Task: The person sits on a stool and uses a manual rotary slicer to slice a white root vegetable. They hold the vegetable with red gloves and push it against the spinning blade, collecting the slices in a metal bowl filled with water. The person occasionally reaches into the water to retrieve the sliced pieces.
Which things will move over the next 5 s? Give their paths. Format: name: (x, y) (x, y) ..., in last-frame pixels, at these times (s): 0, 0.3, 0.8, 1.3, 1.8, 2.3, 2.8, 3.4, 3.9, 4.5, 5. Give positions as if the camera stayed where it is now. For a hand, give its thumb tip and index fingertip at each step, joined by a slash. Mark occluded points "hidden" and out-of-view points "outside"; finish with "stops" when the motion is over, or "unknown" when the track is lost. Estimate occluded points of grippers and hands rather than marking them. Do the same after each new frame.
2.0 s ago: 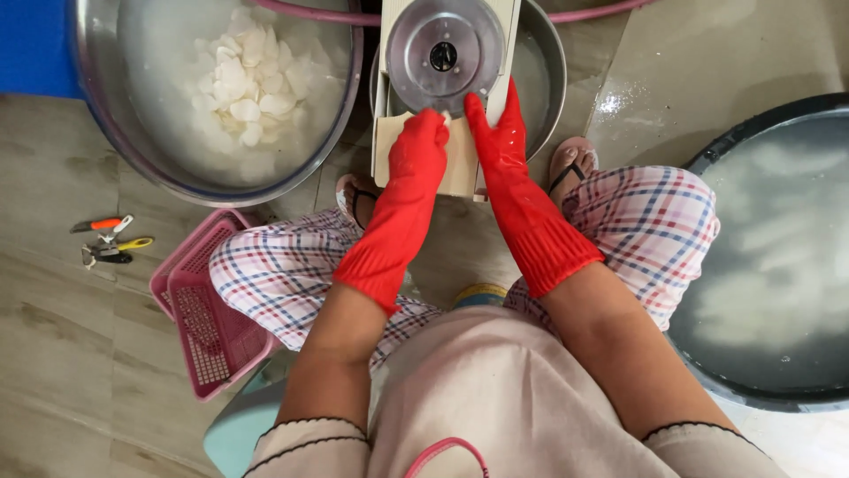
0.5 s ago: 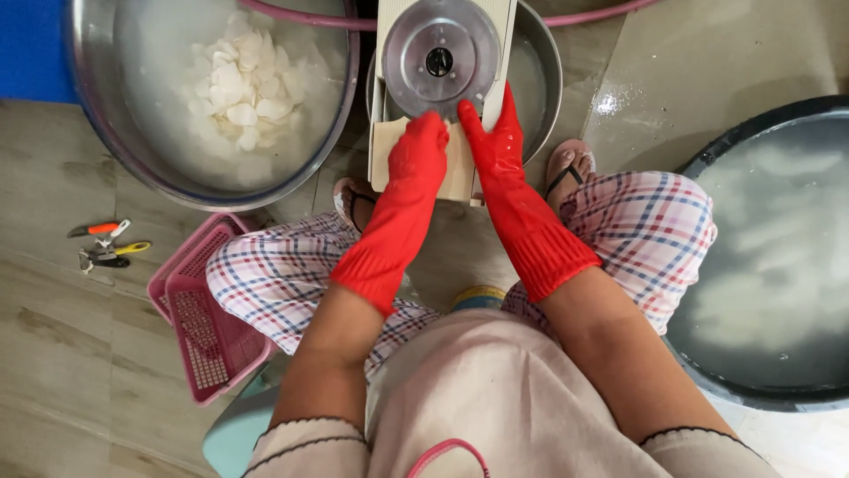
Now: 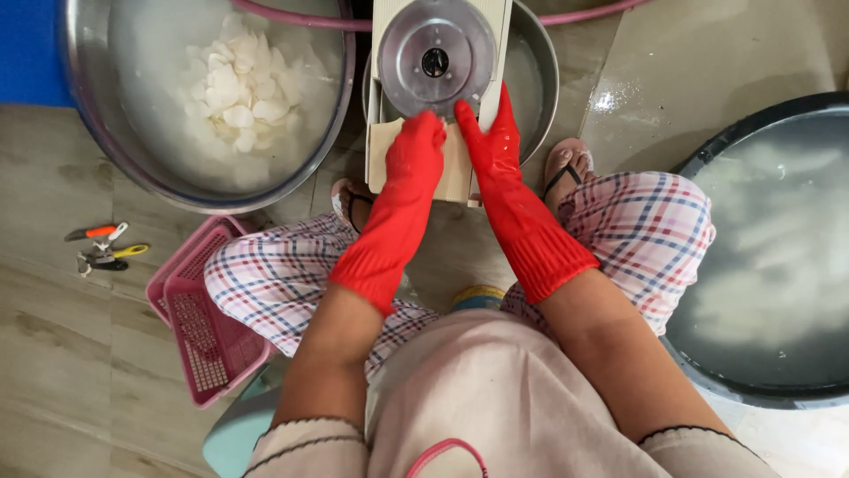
small white vegetable stub: (443, 122) (442, 96) hidden hidden hidden hidden hidden hidden hidden hidden hidden
long peeled white root vegetable: hidden hidden hidden hidden hidden hidden hidden hidden hidden (692, 209) (747, 151)
left hand: (436, 134)/(435, 137) (423, 94)/(436, 94) (465, 199)/(456, 152) (413, 171)/(415, 154) (489, 69)/(495, 36) (460, 134)/(448, 99) (459, 136)/(448, 100) (456, 137)/(445, 101) (461, 144)/(449, 108) (460, 141)/(446, 107) (464, 148)/(445, 118)
right hand: (461, 102)/(499, 77) (462, 103)/(503, 77) (482, 127)/(513, 93) (468, 137)/(483, 111) (757, 64)/(742, 85) (815, 232)/(834, 228) (698, 298)/(733, 310) (729, 255)/(714, 266) (683, 272)/(688, 280) (691, 207)/(685, 211) (736, 165)/(753, 148)

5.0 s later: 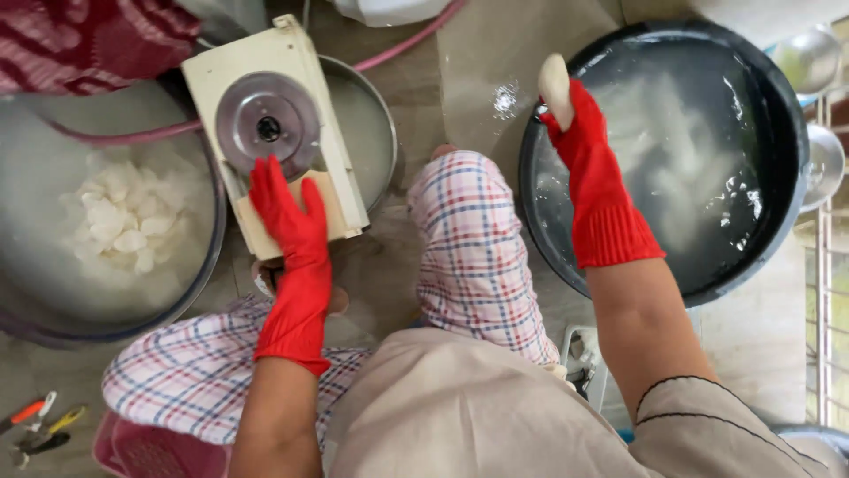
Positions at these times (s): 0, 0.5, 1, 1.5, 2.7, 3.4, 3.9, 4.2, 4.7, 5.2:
long peeled white root vegetable: (556, 92) (279, 133) (258, 183) (301, 197) (305, 196) (285, 136) (282, 132) (299, 188) (289, 181) (290, 155)
left hand: (309, 177)/(277, 158) (270, 124)/(310, 135) (233, 196)/(277, 181) (305, 207)/(280, 186) (306, 203)/(286, 177) (289, 152)/(270, 125) (287, 150)/(267, 124) (299, 200)/(281, 173) (285, 195)/(272, 171) (293, 173)/(277, 145)
right hand: (552, 107)/(561, 88) (311, 131)/(286, 114) (338, 154)/(344, 117) (326, 149)/(351, 118) (310, 137)/(340, 110) stops

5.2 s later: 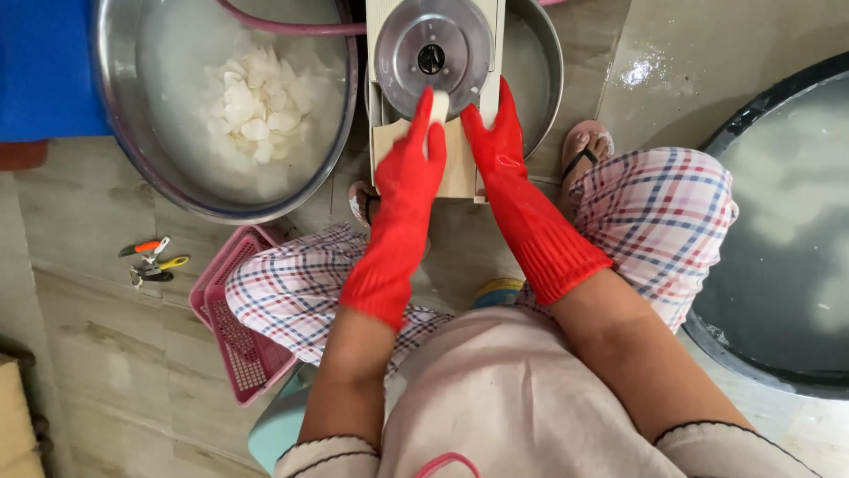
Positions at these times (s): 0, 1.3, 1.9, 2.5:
long peeled white root vegetable: (438, 109) (439, 96) (437, 80) (438, 119)
left hand: (436, 130)/(427, 94) (433, 116)/(425, 82) (433, 99)/(424, 65) (432, 137)/(424, 102)

